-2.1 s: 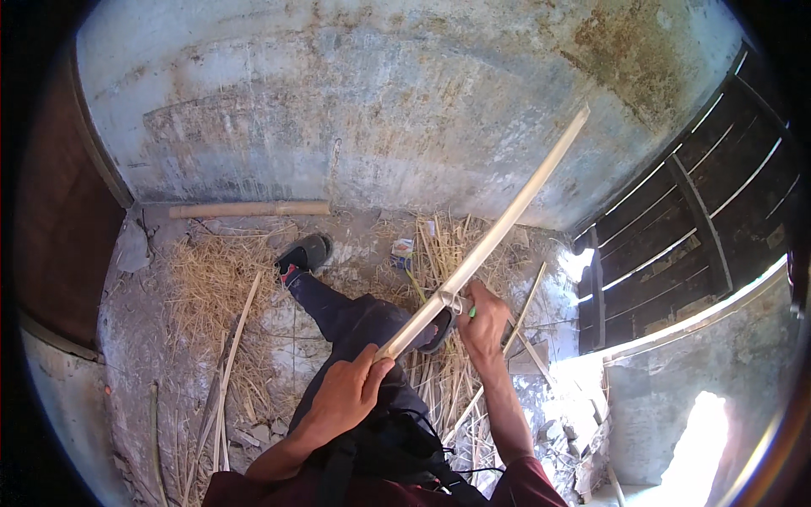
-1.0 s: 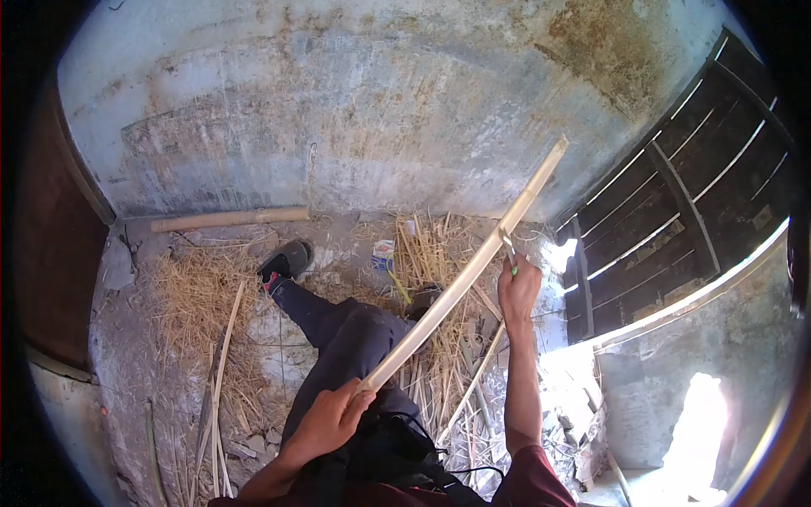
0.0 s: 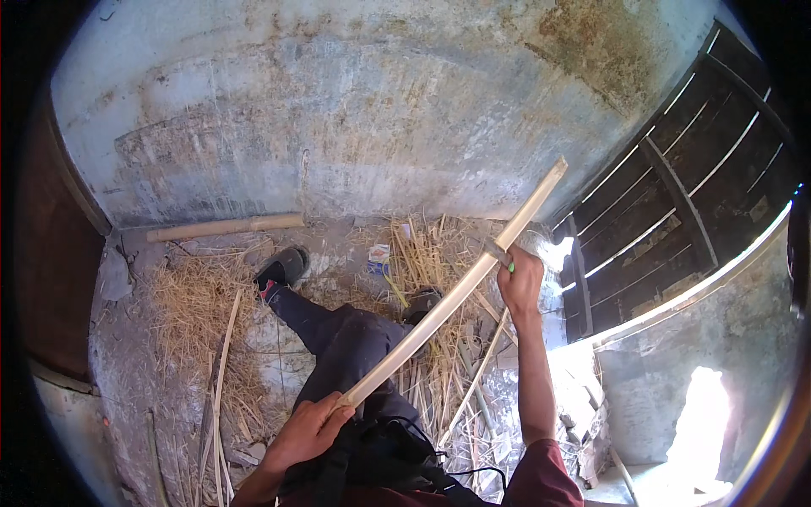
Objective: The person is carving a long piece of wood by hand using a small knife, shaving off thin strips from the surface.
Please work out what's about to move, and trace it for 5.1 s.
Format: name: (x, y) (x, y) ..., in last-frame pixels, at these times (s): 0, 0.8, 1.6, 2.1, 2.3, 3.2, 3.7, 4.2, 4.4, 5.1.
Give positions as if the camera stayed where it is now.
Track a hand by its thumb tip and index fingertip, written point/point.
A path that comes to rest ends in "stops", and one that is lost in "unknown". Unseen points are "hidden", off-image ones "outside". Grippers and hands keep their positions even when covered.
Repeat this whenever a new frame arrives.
long pale bamboo strip: (450, 302) (412, 299) (419, 307) (412, 311) (413, 310) (429, 337) (410, 326) (408, 285) (418, 288) (422, 302)
small knife with green handle: (504, 260) (547, 271) (506, 262) (560, 252) (543, 266) (536, 262) (591, 258) (529, 277) (474, 297) (447, 299)
left hand: (351, 410)/(346, 411) (326, 406)/(319, 411) (336, 403)/(326, 408) (333, 403)/(323, 407) (334, 404)/(324, 406) (340, 413)/(330, 414) (332, 407)/(323, 408) (348, 386)/(345, 395) (355, 386)/(351, 395) (364, 378)/(363, 384)
right hand: (507, 262)/(505, 256) (540, 272)/(543, 268) (505, 270)/(518, 262) (553, 250)/(562, 250) (534, 256)/(545, 247) (530, 256)/(531, 252) (581, 259)/(587, 260) (513, 281)/(515, 263) (455, 297)/(449, 281) (417, 313)/(418, 297)

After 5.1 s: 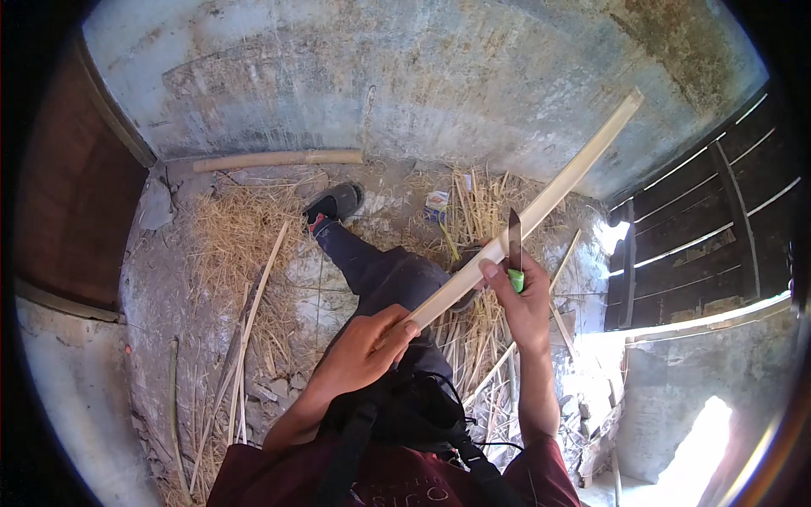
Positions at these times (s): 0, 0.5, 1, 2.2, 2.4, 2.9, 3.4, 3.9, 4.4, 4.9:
long pale bamboo strip: (489, 255) (473, 243) (476, 233) (480, 230) (480, 230) (478, 231) (478, 225) (477, 224) (475, 224) (475, 217)
small knife with green handle: (516, 256) (459, 329) (445, 336) (443, 339) (444, 339) (444, 340) (444, 338) (449, 339) (452, 332) (449, 326)
left hand: (413, 329)/(409, 335) (424, 339)/(404, 312) (415, 332)/(398, 294) (411, 332)/(396, 299) (412, 333)/(396, 299) (411, 330)/(394, 297) (411, 327)/(394, 295) (412, 324)/(394, 306) (416, 328)/(400, 302) (415, 327)/(398, 312)
right hand: (482, 266)/(485, 249) (465, 344)/(468, 329) (452, 352)/(452, 339) (452, 355)/(451, 345) (452, 355)/(454, 347) (452, 355)/(453, 347) (453, 354)/(453, 346) (456, 352)/(456, 346) (460, 345)/(460, 338) (459, 339)/(456, 330)

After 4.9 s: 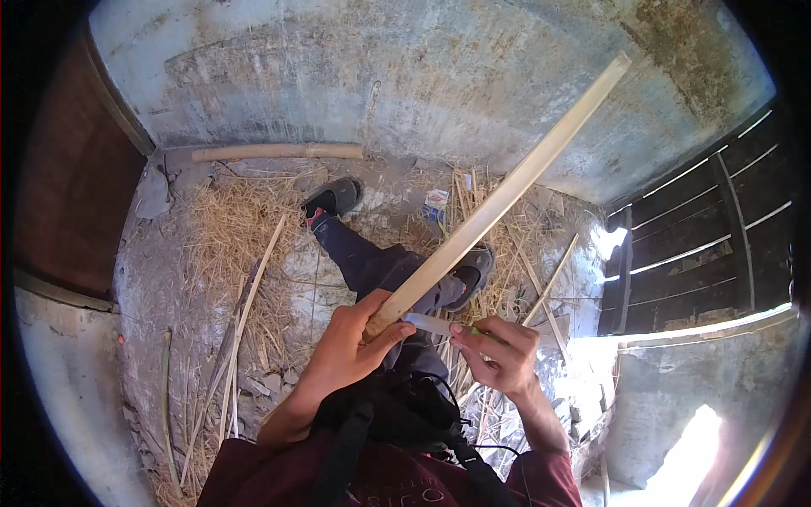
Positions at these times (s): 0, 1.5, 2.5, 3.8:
small knife with green handle: (451, 328) (446, 329) (476, 313) (474, 321)
left hand: (417, 328)/(401, 312) (415, 327)/(396, 330) (421, 333)/(389, 329) (408, 331)/(392, 337)
right hand: (460, 341)/(458, 332) (454, 343)/(455, 334) (488, 317)/(493, 319) (474, 333)/(483, 326)

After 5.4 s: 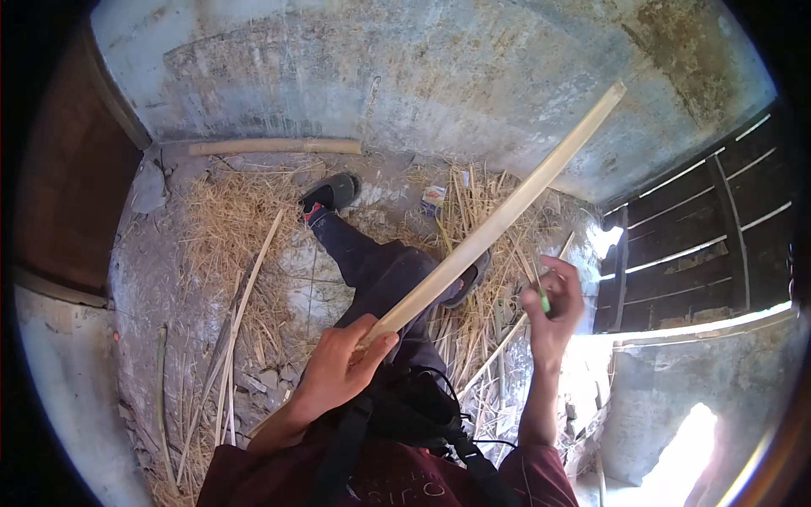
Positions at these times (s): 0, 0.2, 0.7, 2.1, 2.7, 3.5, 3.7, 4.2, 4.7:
long pale bamboo strip: (480, 241) (494, 252) (502, 256) (495, 223) (504, 228) (502, 223) (502, 222) (512, 223) (529, 238)
small knife with green handle: (540, 289) (529, 263) (521, 266) (468, 325) (471, 328) (472, 330) (472, 329) stops
left hand: (395, 336)/(376, 343) (409, 343)/(389, 346) (436, 328)/(423, 310) (427, 317)/(431, 301) (430, 320)/(423, 308) (430, 318)/(417, 312) (432, 317)/(416, 312) (437, 316)/(414, 313) (432, 317)/(410, 308)
right hand: (534, 285)/(551, 263) (504, 265)/(510, 251) (488, 272)/(491, 282) (469, 336)/(479, 335) (472, 339)/(482, 339) (472, 343)/(479, 339) (472, 342)/(479, 339) (475, 339)/(483, 344) (474, 340)/(485, 342)

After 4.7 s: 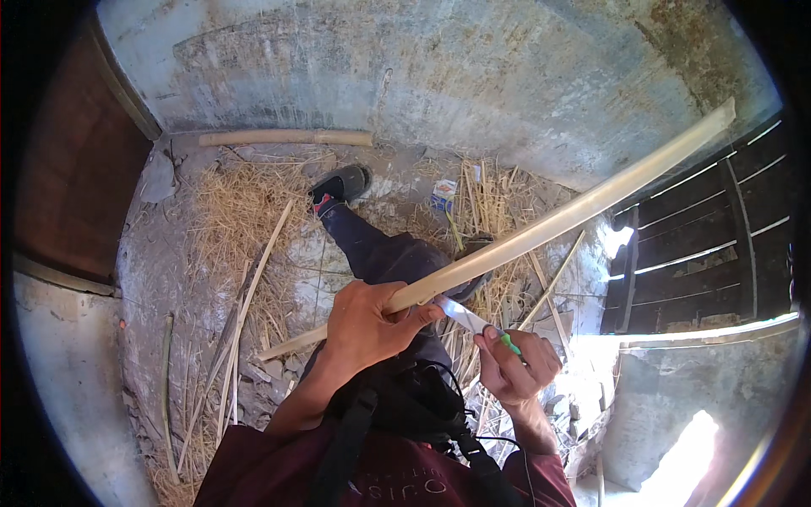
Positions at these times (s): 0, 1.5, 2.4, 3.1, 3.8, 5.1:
long pale bamboo strip: (539, 233) (524, 227) (507, 221) (518, 231) (528, 235) (534, 241)
small knife with green handle: (484, 327) (495, 310) (567, 292) (496, 304) (511, 296) (510, 305)
left hand: (437, 311)/(416, 301) (467, 310)/(441, 309) (448, 316)/(425, 320) (458, 321)/(434, 324) (464, 321)/(443, 322) (459, 325)/(442, 331)
right hand: (479, 336)/(491, 338) (491, 320)/(503, 305) (560, 293)/(571, 288) (496, 313)/(506, 303) (508, 306)/(519, 298) (503, 312)/(518, 296)

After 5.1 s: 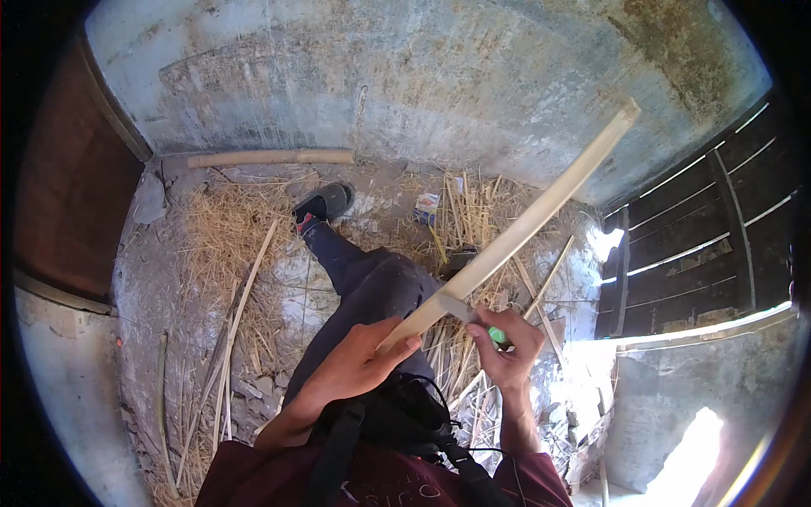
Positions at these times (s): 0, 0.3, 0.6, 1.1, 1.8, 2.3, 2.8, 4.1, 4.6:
small knife with green handle: (475, 318) (515, 296) (502, 278) (502, 285) (439, 326) (427, 331) (427, 338) (431, 332) (509, 294)
left hand: (420, 339)/(408, 345) (418, 342)/(406, 348) (416, 351)/(402, 345) (424, 337)/(404, 327) (419, 337)/(413, 327) (415, 337)/(411, 335) (419, 340)/(415, 338) (427, 358)/(407, 340) (406, 357)/(384, 350)
right hand: (468, 325)/(484, 309) (487, 295)/(509, 263) (476, 282)/(478, 278) (464, 295)/(473, 291) (428, 343)/(450, 327) (420, 354)/(436, 336) (422, 353)/(437, 347) (432, 343)/(446, 338) (497, 305)/(509, 305)

